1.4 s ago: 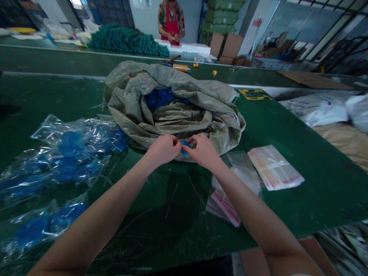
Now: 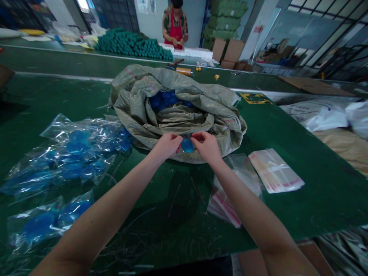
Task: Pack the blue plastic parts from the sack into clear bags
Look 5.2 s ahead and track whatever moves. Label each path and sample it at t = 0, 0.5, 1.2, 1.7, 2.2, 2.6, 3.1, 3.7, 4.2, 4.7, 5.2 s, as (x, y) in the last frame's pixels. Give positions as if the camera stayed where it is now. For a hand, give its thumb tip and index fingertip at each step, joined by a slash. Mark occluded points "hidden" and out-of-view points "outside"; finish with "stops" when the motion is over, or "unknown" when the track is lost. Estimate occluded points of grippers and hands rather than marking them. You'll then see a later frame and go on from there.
round blue plastic part: (187, 145) (185, 139) (179, 145) (178, 145) (184, 144) (179, 149) (176, 153) (179, 155) (180, 153) (184, 157) (183, 157)
small clear plastic bag: (185, 148) (187, 144) (180, 149) (180, 148) (186, 146) (183, 146) (178, 151) (180, 150) (182, 149) (187, 155) (186, 156)
left hand: (181, 139)/(180, 147) (179, 137)/(179, 145) (178, 135)/(178, 137) (178, 133)/(176, 136) (180, 135)/(182, 136) (179, 130)/(177, 134) (175, 132)/(174, 133) (180, 137)/(176, 136) (175, 137)/(173, 136) (198, 139)/(197, 140) (197, 140)/(195, 141)
right hand: (192, 139)/(191, 137) (194, 128)/(189, 126) (189, 140)/(181, 136) (189, 145)/(191, 148) (198, 136)/(199, 138) (196, 139)/(198, 141) (184, 150)/(187, 147) (190, 144)/(192, 146) (195, 140)/(196, 142) (197, 141)/(195, 139) (196, 141)/(193, 141)

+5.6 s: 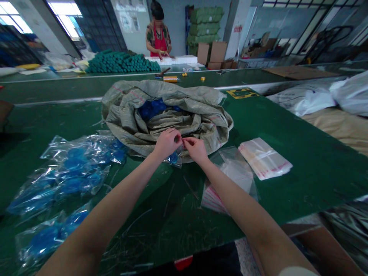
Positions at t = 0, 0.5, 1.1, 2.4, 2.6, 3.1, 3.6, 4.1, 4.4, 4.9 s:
left hand: (179, 140)/(180, 140) (155, 126)/(155, 128) (133, 157)/(125, 151) (168, 144)/(169, 142) (167, 144)/(167, 144) (168, 147)/(167, 146) (167, 151)/(169, 150) (166, 153)/(169, 155) (166, 154)/(168, 156) (164, 157)/(170, 156)
right hand: (183, 141)/(180, 141) (188, 140)/(187, 140) (187, 139)/(187, 139) (180, 145)/(182, 141) (180, 148)/(180, 144) (181, 150)/(180, 149) (185, 151)/(183, 153) (186, 152)/(183, 156) stops

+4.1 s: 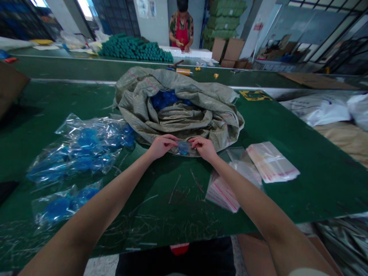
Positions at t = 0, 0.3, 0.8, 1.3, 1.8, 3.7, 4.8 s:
round blue plastic part: (183, 149) (183, 149) (183, 149) (183, 147) (177, 141) (124, 167) (124, 167)
small clear plastic bag: (183, 148) (183, 148) (184, 149) (183, 148) (179, 139) (130, 166) (130, 166)
left hand: (176, 145)/(178, 146) (176, 145)/(178, 147) (173, 148)/(179, 148) (180, 151)/(183, 144) (176, 140)/(175, 140) (178, 183)/(184, 167) unknown
right hand: (196, 146)/(192, 149) (196, 146)/(192, 150) (196, 147)/(190, 150) (187, 150)/(189, 150) (205, 126)/(204, 130) (150, 164)/(146, 164) (239, 179)/(236, 176)

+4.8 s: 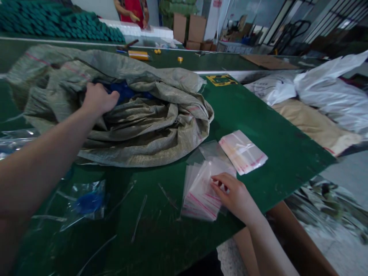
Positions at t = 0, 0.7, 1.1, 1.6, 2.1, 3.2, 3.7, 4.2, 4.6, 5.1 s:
round blue plastic part: hidden (114, 168) (146, 178) (143, 177) stops
small clear plastic bag: (212, 176) (214, 178) (217, 161) (154, 156) (149, 154) (152, 159) (152, 158) (142, 153) (120, 171) (108, 154)
right hand: (214, 184)/(211, 180) (218, 174)/(216, 173) (231, 161)/(225, 163) (168, 140)/(171, 149) (163, 148)/(166, 149) (152, 158)/(154, 153) (161, 157)/(161, 158) (157, 162)/(154, 164) (147, 178)/(145, 184) (131, 166)/(133, 169)

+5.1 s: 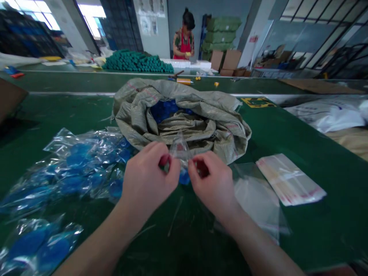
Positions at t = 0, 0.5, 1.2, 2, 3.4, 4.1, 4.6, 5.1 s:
round blue plastic part: (184, 176) (184, 176) (196, 171) (199, 171) (206, 179) (214, 167) (213, 171) (211, 170)
small clear plastic bag: (181, 151) (177, 159) (187, 163) (189, 162) (184, 158) (187, 159) stops
left hand: (169, 158)/(164, 170) (168, 151)/(169, 158) (180, 159)/(188, 160) (188, 159)/(190, 160) (181, 154)/(180, 160) (156, 148)/(158, 142) (178, 161)/(182, 146) (180, 155)/(182, 154)
right hand: (193, 164)/(192, 167) (179, 169)/(187, 164) (194, 179)/(199, 162) (195, 177)/(198, 158) (203, 185)/(206, 164) (203, 164)/(202, 164) (201, 168)/(199, 168) (199, 161)/(199, 163)

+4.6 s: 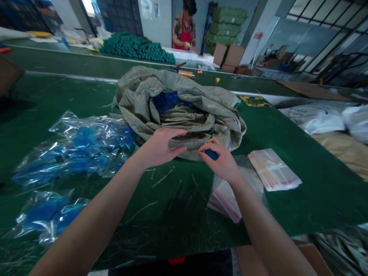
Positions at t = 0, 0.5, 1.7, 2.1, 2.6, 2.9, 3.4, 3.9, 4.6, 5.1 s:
round blue plastic part: (211, 154) (210, 153) (209, 129) (208, 127) (199, 133) (196, 132) (199, 124) (191, 123) (189, 126) (188, 128)
small clear plastic bag: (191, 144) (191, 143) (185, 109) (188, 116) (187, 129) (186, 134) (187, 135) (186, 134) (186, 135) (185, 137)
left hand: (182, 144)/(185, 132) (184, 139)/(185, 139) (179, 123)/(179, 135) (178, 119)/(174, 129) (177, 125)/(173, 130) (180, 127)/(175, 131) stops
right hand: (201, 152)/(199, 152) (200, 145)/(200, 148) (200, 122)/(198, 120) (202, 120)/(200, 120) (197, 129)/(196, 131) (191, 133)/(192, 126) (193, 122)/(193, 116) (191, 127)/(189, 116) (192, 131)/(189, 123) (192, 133)/(188, 124)

